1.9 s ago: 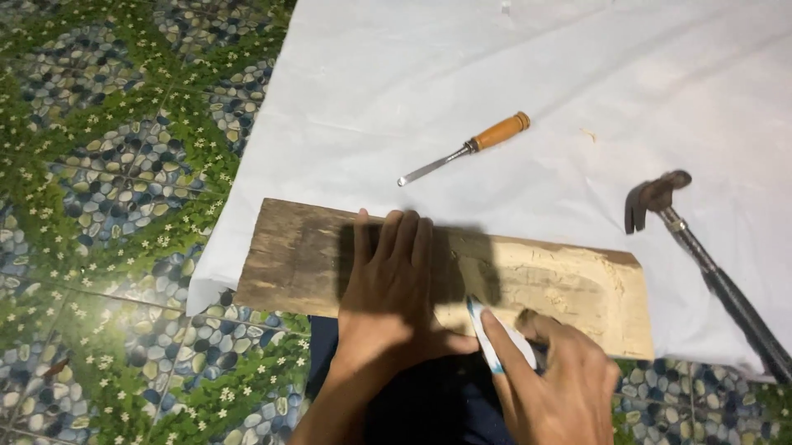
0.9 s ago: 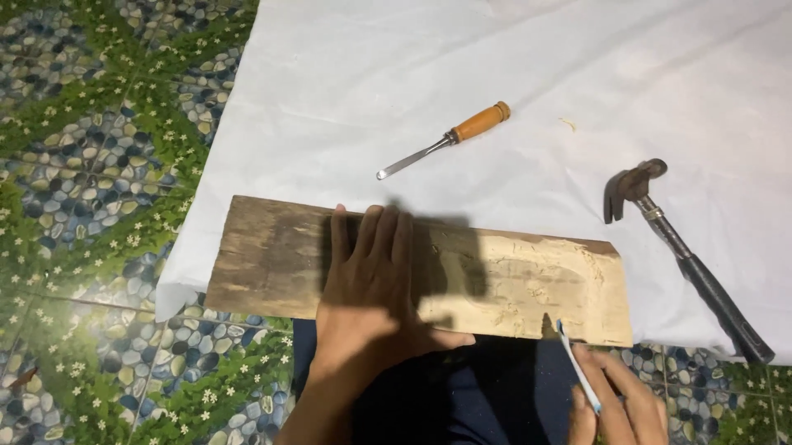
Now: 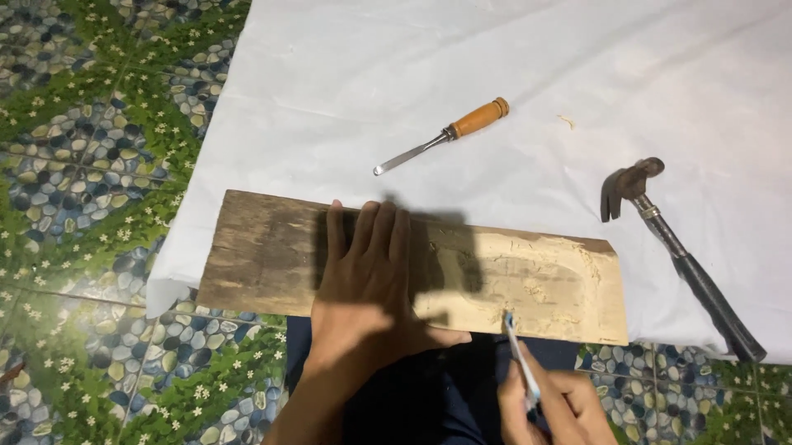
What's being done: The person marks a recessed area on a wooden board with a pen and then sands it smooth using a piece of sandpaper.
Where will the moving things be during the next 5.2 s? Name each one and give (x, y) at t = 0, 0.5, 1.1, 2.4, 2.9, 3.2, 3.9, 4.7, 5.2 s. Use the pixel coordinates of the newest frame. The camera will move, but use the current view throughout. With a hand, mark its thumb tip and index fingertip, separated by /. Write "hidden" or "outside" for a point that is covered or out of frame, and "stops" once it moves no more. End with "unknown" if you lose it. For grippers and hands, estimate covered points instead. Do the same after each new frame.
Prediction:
folded white and blue sandpaper: (523, 362) (527, 337) (519, 375) (534, 381) (523, 355) (523, 350) (525, 347) (517, 378) (527, 352)
left hand: (471, 330)/(403, 210) (485, 334)/(404, 210) (478, 333)/(406, 213) (458, 279)/(411, 218) (429, 294)/(416, 215) (449, 294)/(418, 215) (464, 303)/(409, 211) (430, 272)/(413, 208) (423, 258)/(414, 223)
right hand: (507, 387)/(517, 353) (516, 344)/(532, 316) (517, 379)/(521, 349) (520, 384)/(524, 357) (512, 346)/(518, 328) (513, 351)/(516, 332) (514, 348)/(519, 324) (500, 369)/(508, 346) (525, 359)/(531, 327)

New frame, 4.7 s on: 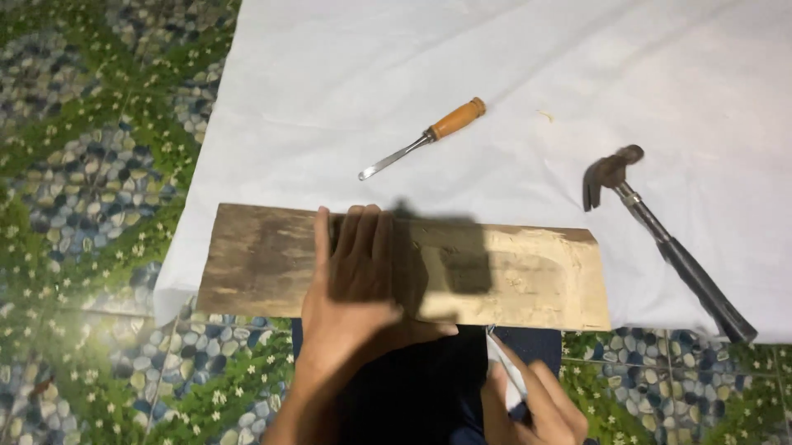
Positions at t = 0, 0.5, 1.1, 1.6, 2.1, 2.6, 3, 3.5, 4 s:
folded white and blue sandpaper: (509, 370) (514, 343) (518, 379) (506, 349) (512, 378) (490, 367) (508, 382) (554, 350) (537, 375)
left hand: (417, 270)/(393, 209) (410, 257)/(397, 223) (397, 270)/(388, 225) (417, 269)/(398, 248) (418, 264)/(390, 215) (418, 267)/(387, 217) (423, 276)/(396, 225) (435, 276)/(395, 233) (460, 320)/(393, 219)
right hand: (492, 362)/(499, 338) (513, 350)/(516, 318) (504, 389)/(503, 352) (492, 358)/(494, 311) (507, 399)/(502, 355) (483, 385)/(480, 336) (496, 391)/(496, 352) (538, 351)/(546, 320) (525, 373)/(529, 340)

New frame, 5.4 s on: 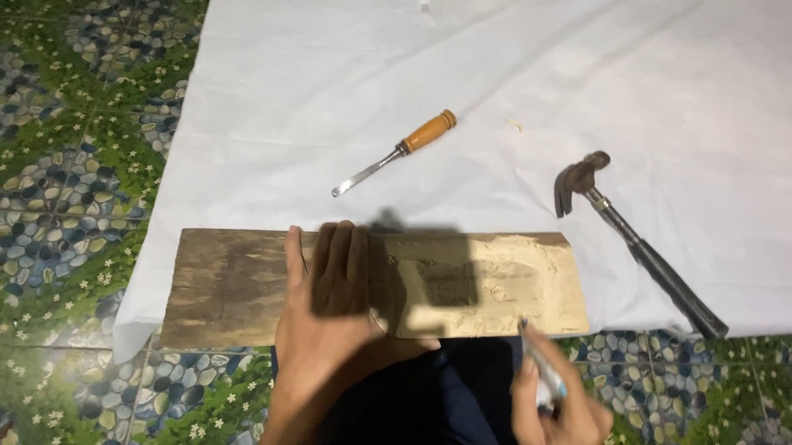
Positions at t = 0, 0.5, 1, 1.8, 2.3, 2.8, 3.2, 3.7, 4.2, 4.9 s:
folded white and blue sandpaper: (543, 370) (556, 341) (578, 338) (518, 240) (495, 238) (490, 239) (484, 235) (486, 239) (499, 237) (491, 242)
left hand: (405, 289)/(361, 233) (410, 309)/(348, 228) (440, 332)/(361, 230) (443, 330)/(357, 225) (440, 330)/(356, 223) (433, 331)/(356, 227) (434, 336)/(349, 226) stops
right hand: (523, 370)/(535, 341) (543, 339)/(551, 312) (566, 335)/(560, 315) (504, 247)/(492, 237) (480, 246)/(469, 241) (469, 248)/(462, 244) (467, 243)/(459, 240) (466, 249)/(459, 238) (487, 245)/(483, 242) (476, 255)/(468, 244)

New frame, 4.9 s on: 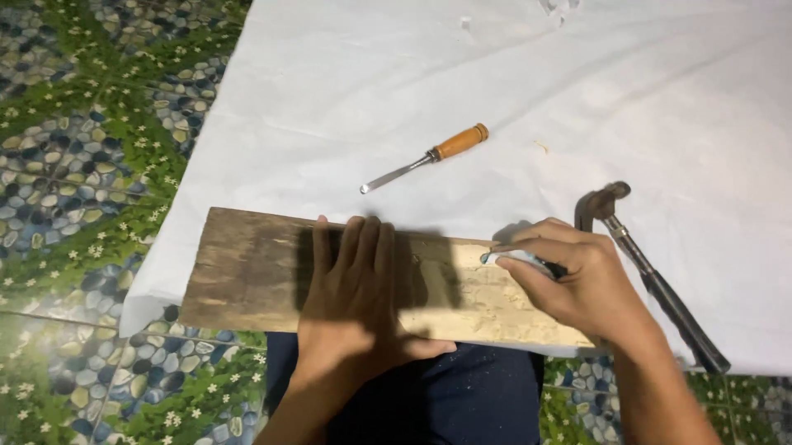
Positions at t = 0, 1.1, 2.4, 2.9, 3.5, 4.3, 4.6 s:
folded white and blue sandpaper: (520, 258) (523, 260) (529, 263) (531, 262) (537, 260) (549, 262) (547, 261)
left hand: (461, 345)/(388, 228) (456, 347)/(391, 231) (462, 337)/(390, 224) (463, 327)/(394, 238) (462, 330)/(397, 230) (466, 343)/(402, 223) (469, 333)/(396, 230)
right hand: (503, 269)/(497, 257) (509, 261)/(501, 255) (517, 264)/(507, 257) (519, 266)/(509, 254) (527, 261)/(514, 253) (538, 266)/(525, 259) (535, 266)/(524, 262)

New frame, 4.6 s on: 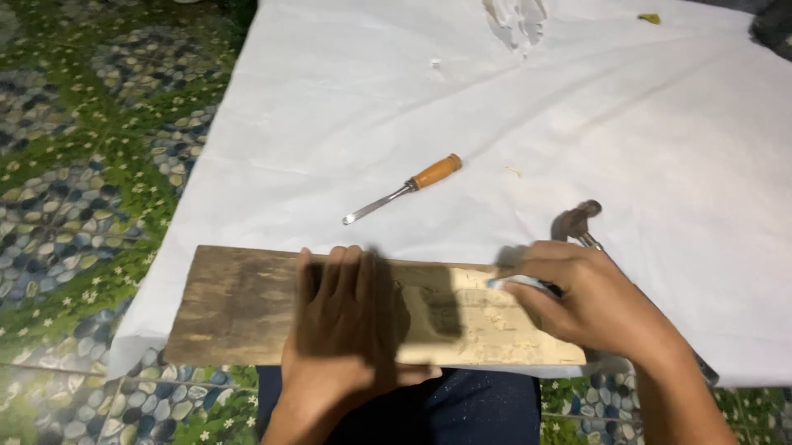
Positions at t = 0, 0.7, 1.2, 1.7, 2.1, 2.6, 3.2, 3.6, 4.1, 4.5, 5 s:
folded white and blue sandpaper: (523, 284) (514, 281) (521, 284) (523, 285) (544, 295) (562, 300) (572, 285) (557, 298) (566, 317) (560, 317) (570, 342)
left hand: (450, 361)/(373, 261) (447, 382)/(378, 254) (435, 387)/(369, 264) (401, 355)/(346, 259) (383, 327)/(378, 274) (381, 336)/(363, 269) (394, 341)/(364, 283) (385, 315)/(374, 265) (405, 342)/(349, 254) (383, 307)/(376, 264) (455, 355)/(383, 265)
right hand: (511, 290)/(501, 286) (500, 285)/(494, 282) (512, 288)/(498, 276) (518, 288)/(512, 283) (534, 309)/(534, 285) (549, 311)/(564, 299) (556, 287)/(573, 278) (552, 320)/(552, 293) (553, 341)/(551, 322) (547, 330)/(547, 312) (558, 358)/(553, 341)

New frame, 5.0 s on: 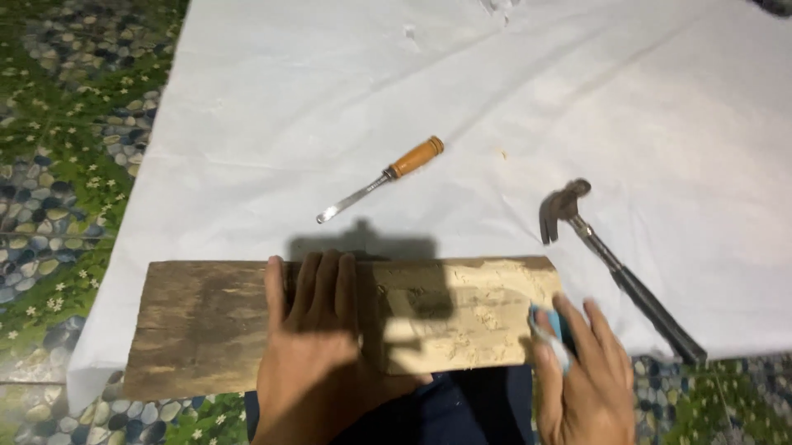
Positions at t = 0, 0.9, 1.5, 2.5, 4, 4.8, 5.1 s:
folded white and blue sandpaper: (551, 335) (568, 345) (563, 393) (538, 365) (530, 366) (510, 348) (501, 336)
left hand: (432, 353)/(352, 262) (426, 352)/(348, 277) (422, 363)/(348, 249) (356, 364)/(357, 296) (344, 362)/(322, 309) (421, 404)/(331, 308) (404, 374)/(333, 291)
right hand: (538, 353)/(533, 334) (557, 364)/(560, 364) (555, 406)/(541, 397) (529, 372)/(532, 384) (538, 390)/(532, 384) (512, 375)/(512, 375) (506, 362)/(505, 360)

